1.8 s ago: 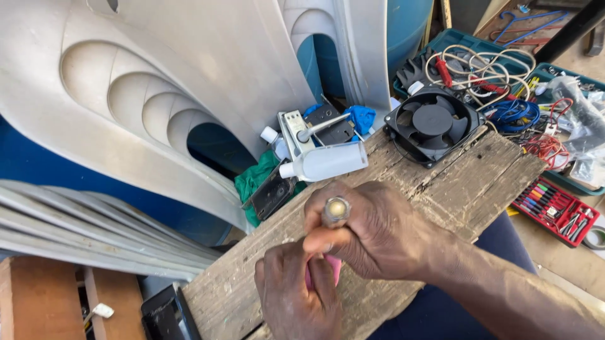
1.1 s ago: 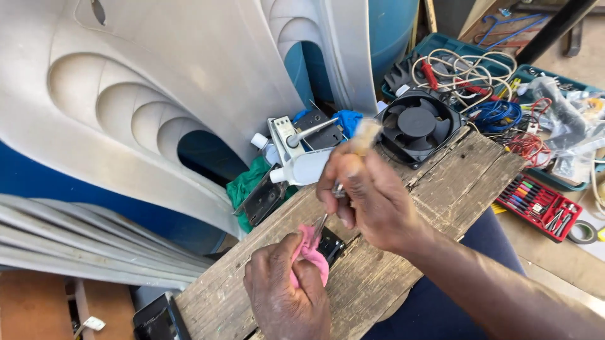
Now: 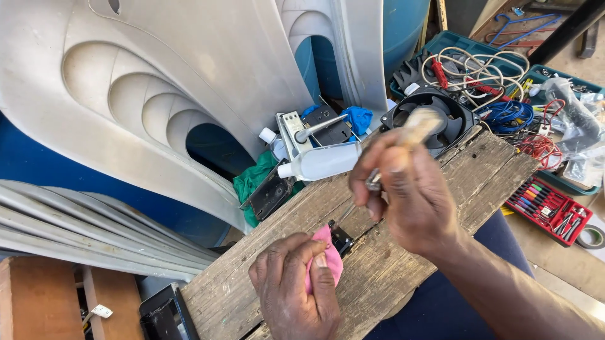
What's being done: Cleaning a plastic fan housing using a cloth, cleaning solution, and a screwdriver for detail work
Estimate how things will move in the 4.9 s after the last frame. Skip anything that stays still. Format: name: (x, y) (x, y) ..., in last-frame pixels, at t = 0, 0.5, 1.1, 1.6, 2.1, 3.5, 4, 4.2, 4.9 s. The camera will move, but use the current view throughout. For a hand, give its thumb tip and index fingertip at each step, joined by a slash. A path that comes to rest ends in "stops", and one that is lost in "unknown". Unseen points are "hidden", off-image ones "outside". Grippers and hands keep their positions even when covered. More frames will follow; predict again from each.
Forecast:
clear-handled screwdriver: (378, 178) (378, 202) (385, 194) (398, 211) (350, 219) (351, 200) (349, 199) (391, 172) (396, 274)
pink cloth: (324, 257) (326, 259) (330, 262) (332, 261) (337, 269) (342, 264) (332, 261) stops
black rectangular plastic housing: (337, 246) (338, 243) (334, 235) (331, 236) hidden (348, 252) (343, 248) stops
left hand: (319, 260)/(324, 243) (323, 252)/(313, 226) (322, 260)/(328, 247) (314, 253)/(323, 241) (322, 257)/(326, 244) (325, 266)/(342, 251) (338, 256)/(346, 255) (323, 269)/(339, 266) (317, 263)/(322, 243)
right hand: (391, 158)/(368, 174) (388, 191)/(369, 196) (403, 184)/(378, 187) (417, 206)/(392, 204) (334, 236)/(333, 248) (336, 210)/(336, 227) (341, 204)/(337, 212) (414, 147)/(387, 159) (364, 287)/(363, 275)

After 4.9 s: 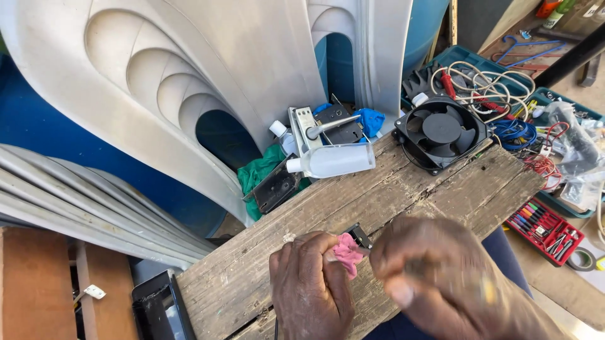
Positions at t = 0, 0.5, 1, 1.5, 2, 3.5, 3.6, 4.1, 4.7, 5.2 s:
clear-handled screwdriver: (425, 269) (369, 303) (360, 290) (352, 286) (346, 287) (337, 281) (347, 288) (348, 290) (366, 283) (380, 279)
pink cloth: (346, 255) (343, 248) (340, 247) (343, 241) (341, 248) (341, 243) (343, 246) (341, 244) (340, 255) (343, 264)
black rectangular plastic housing: (356, 240) (356, 241) (354, 238) (357, 235) (352, 238) (353, 234) (354, 236) (356, 238) (351, 237) (342, 242)
left hand: (329, 257)/(335, 237) (330, 262)/(337, 240) (329, 251)/(334, 237) (326, 255)/(331, 230) (327, 270)/(335, 233) (335, 254)/(335, 236) (322, 258)/(332, 236) (331, 256)/(331, 235) (338, 250)/(326, 229) (320, 266)/(320, 247)
right hand: (391, 280)/(389, 269) (358, 326)/(356, 335) (344, 306)/(348, 317) (340, 297)/(331, 323) (330, 269)/(324, 256) (305, 263)/(307, 283) (310, 260)/(317, 266) (317, 294)/(340, 302) (358, 320)/(363, 302) (343, 299)/(333, 268)

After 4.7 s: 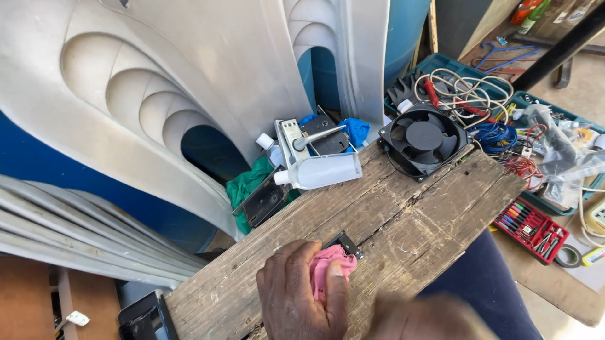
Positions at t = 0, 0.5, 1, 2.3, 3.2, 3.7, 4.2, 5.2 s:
clear-handled screwdriver: (359, 297) (373, 291) (441, 248) (399, 246) (364, 272) (358, 317) (358, 275) (436, 235)
pink cloth: (332, 268) (335, 277) (393, 249) (370, 260) (328, 277) (334, 307) (324, 262) (391, 235)
black rectangular plastic housing: (342, 249) (334, 255) (331, 260) (317, 286) (299, 293) (293, 290) (297, 302) (325, 267)
left hand: (330, 264)/(318, 242) (313, 281)/(312, 261) (359, 270)/(316, 226) (337, 303)/(306, 269) (322, 314)/(290, 273) (300, 307)/(272, 274) (321, 315)/(292, 272) (342, 292)/(309, 267)
right hand: (351, 336)/(356, 317) (337, 314)/(326, 282) (406, 243)/(404, 229) (361, 270)/(360, 264) (335, 281)/(345, 293) (350, 316)/(343, 325) (323, 273)/(314, 265) (395, 233)/(388, 224)

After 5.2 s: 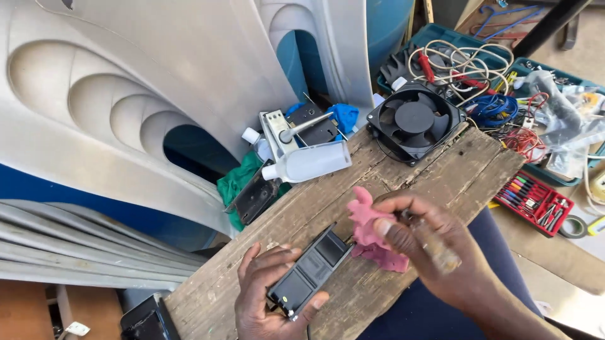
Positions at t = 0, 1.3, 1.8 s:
clear-handled screwdriver: (421, 231) (373, 267) (389, 312)
pink cloth: (375, 234) (343, 247) (348, 280)
black rectangular plastic housing: (309, 272) (323, 292) (325, 297)
left hand: (327, 297)/(293, 273) (351, 309)/(316, 267) (354, 314)/(325, 274)
right hand: (379, 232)/(372, 222) (343, 260)/(342, 262) (348, 293)/(352, 298)

